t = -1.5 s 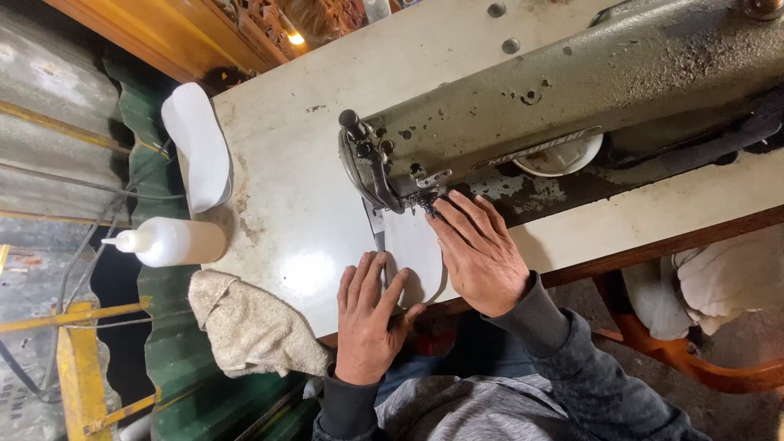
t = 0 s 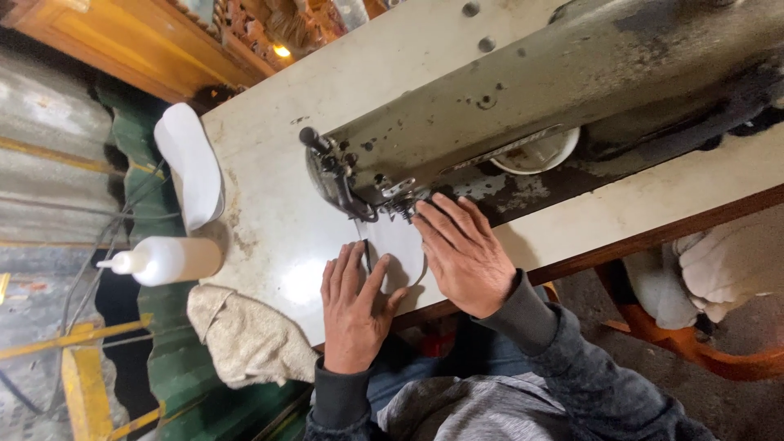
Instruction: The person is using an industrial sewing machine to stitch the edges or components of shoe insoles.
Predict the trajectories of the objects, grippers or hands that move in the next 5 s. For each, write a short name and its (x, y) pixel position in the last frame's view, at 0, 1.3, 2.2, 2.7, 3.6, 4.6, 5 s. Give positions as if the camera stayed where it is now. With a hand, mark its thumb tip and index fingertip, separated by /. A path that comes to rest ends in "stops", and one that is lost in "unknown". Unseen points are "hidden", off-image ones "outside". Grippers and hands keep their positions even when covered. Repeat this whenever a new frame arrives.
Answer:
white shoe insole: (392, 235) (382, 236) (416, 224) (396, 227) (379, 224) (347, 187) (331, 173)
left hand: (403, 292)/(386, 258) (401, 274)/(378, 242) unknown
right hand: (423, 248)/(413, 218) (414, 258)/(417, 218) (436, 269)/(432, 217) (423, 262)/(428, 217) (402, 261)/(410, 220) (398, 263)/(408, 218) (395, 266)/(407, 215)

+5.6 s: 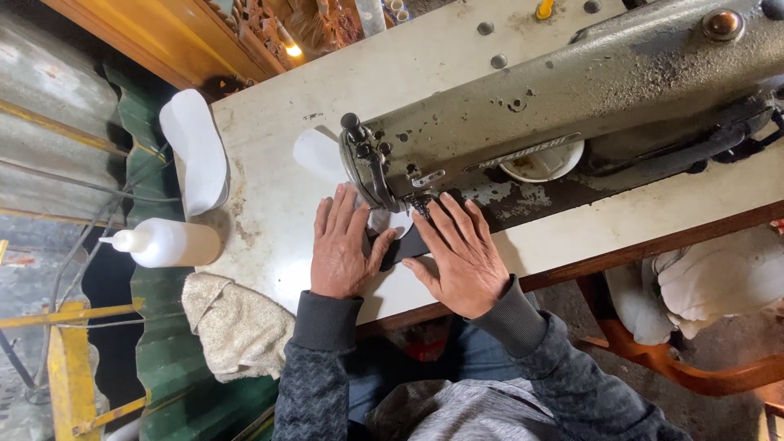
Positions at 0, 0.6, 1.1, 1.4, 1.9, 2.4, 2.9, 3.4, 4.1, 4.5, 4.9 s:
white shoe insole: (338, 170) (337, 189) (344, 224) (348, 243) (390, 253) (405, 252) (406, 253) (408, 250) (405, 245) (404, 241) (404, 238)
left hand: (398, 231)/(372, 204) (390, 228)/(365, 206) (385, 232)/(361, 212) (387, 244)/(363, 224) (409, 295)/(395, 274) (448, 332)/(423, 292) (457, 333)/(433, 294) (453, 325)/(430, 292) (441, 319)/(422, 285) (437, 314)/(415, 274) (431, 309)/(411, 269)
right hand: (404, 262)/(416, 216) (405, 262)/(416, 217) (405, 261)/(416, 217) (407, 261)/(417, 217) (424, 251)/(419, 217) stops

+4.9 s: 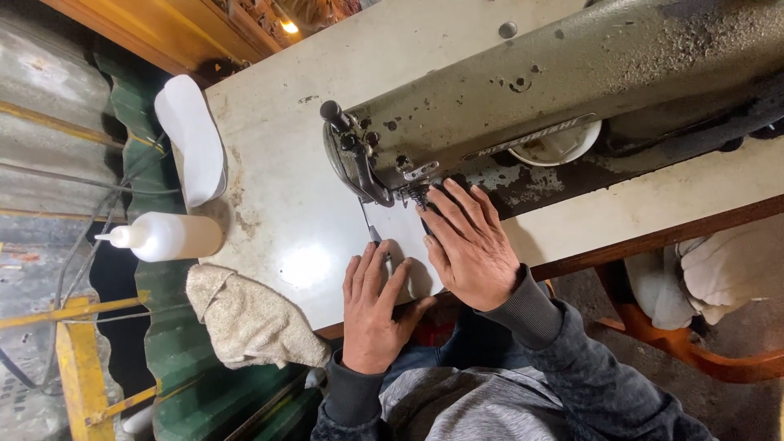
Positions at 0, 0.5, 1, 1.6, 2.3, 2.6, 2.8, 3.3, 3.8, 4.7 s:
white shoe insole: (401, 227) (398, 224) (397, 222) (396, 220) (396, 217) (397, 216) (397, 215) (397, 213) (396, 211) (363, 158)
left hand: (431, 299)/(409, 259) (428, 291)/(405, 252) (426, 283)/(401, 247) (422, 275)/(398, 239) (419, 265)/(394, 229) (416, 260)/(391, 225) (414, 258)/(389, 222) (407, 249)/(386, 218) (406, 243)/(382, 210) (401, 227)/(379, 181)
right hand: (426, 237)/(418, 208) (422, 239)/(418, 209) (427, 234)/(418, 209) (422, 237)/(419, 209) (418, 239)/(421, 211) (416, 241)/(421, 210) (416, 242)/(421, 211) (416, 243)/(420, 210) (413, 244)/(418, 209) (404, 253)/(413, 213)

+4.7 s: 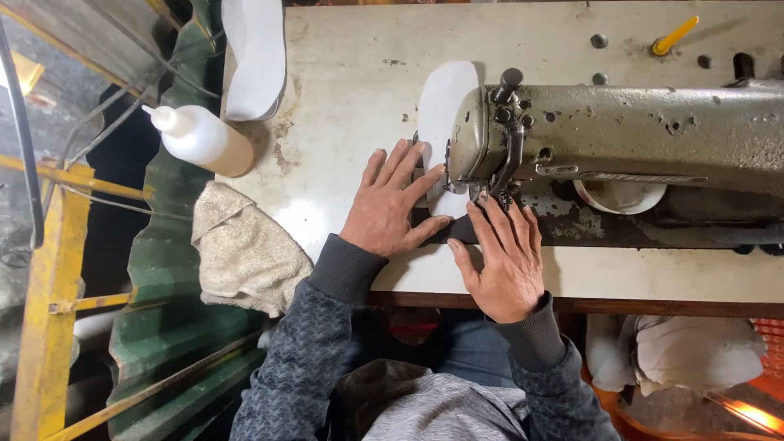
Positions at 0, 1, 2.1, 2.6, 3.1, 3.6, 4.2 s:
white shoe insole: (442, 141) (399, 218) (452, 225) (452, 219) (452, 211) (452, 202) (450, 194)
left hand: (451, 220)/(442, 169) (438, 238)/(433, 214) (462, 313)/(454, 275) (446, 301)/(444, 278) (443, 289)/(443, 272) (445, 277)/(445, 266) (439, 261)/(439, 250)
right hand: (449, 245)/(471, 211) (473, 238)/(472, 210) (478, 238)/(477, 208) (478, 238)/(477, 208) (479, 237)/(479, 206) (476, 234)/(477, 209) (467, 236)/(479, 208)

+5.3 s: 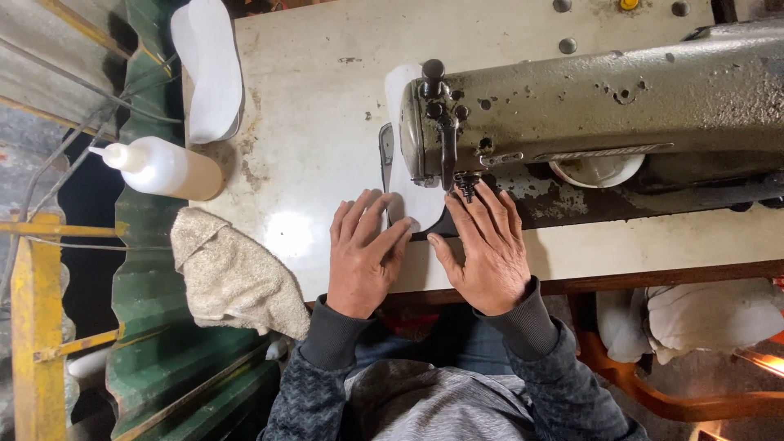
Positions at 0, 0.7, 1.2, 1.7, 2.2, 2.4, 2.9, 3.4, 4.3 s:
white shoe insole: (403, 156) (399, 137) (375, 143) (361, 212) (393, 237) (408, 239) (422, 223) (424, 215) (424, 203)
left hand: (410, 232)/(413, 224) (406, 203)/(409, 189) (423, 208)/(407, 173) (420, 225)/(407, 195) (421, 253)/(418, 225) (428, 258)/(431, 232) (477, 301)/(452, 246) (477, 293)/(461, 251) (463, 276)/(444, 254)
right hand: (429, 237)/(449, 202) (428, 238)/(443, 203) (425, 239)/(444, 200) (432, 235)/(447, 198) (445, 230)/(449, 200) (448, 228)/(451, 198) (450, 228)/(451, 199) stops

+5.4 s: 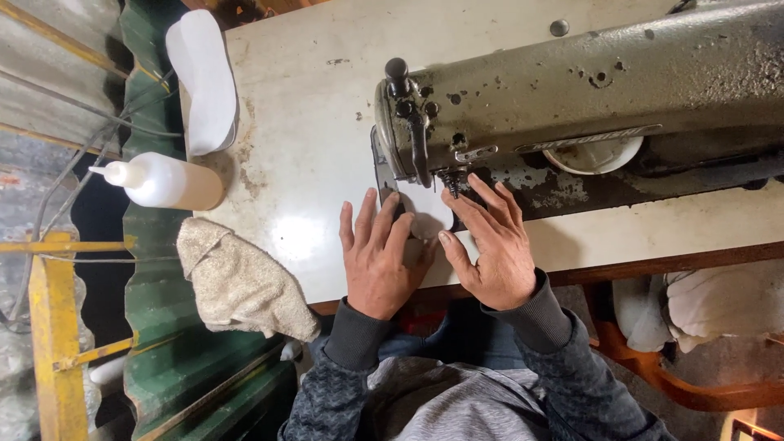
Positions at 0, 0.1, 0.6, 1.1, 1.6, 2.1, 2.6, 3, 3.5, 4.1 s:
white shoe insole: (420, 192) (418, 190) (422, 135) (425, 122) (423, 110) (410, 96) (386, 91) (356, 99) (326, 115) (220, 28)
left hand: (436, 238)/(412, 217) (430, 234)/(409, 214) (423, 220)/(401, 187) (417, 208)/(393, 181) (415, 203)/(399, 173) (404, 184)/(401, 160) (401, 179)/(392, 152) (378, 170)/(371, 144) (343, 181)/(327, 159) (196, 96)/(191, 78)
right hand: (441, 233)/(444, 198) (441, 233)/(442, 200) (428, 241)/(431, 206) (420, 240)/(429, 199) (416, 240)/(432, 195) (416, 242)/(431, 197) (417, 244)/(431, 202) (419, 245)/(433, 204) (422, 243)/(439, 202) (433, 239)/(442, 206)

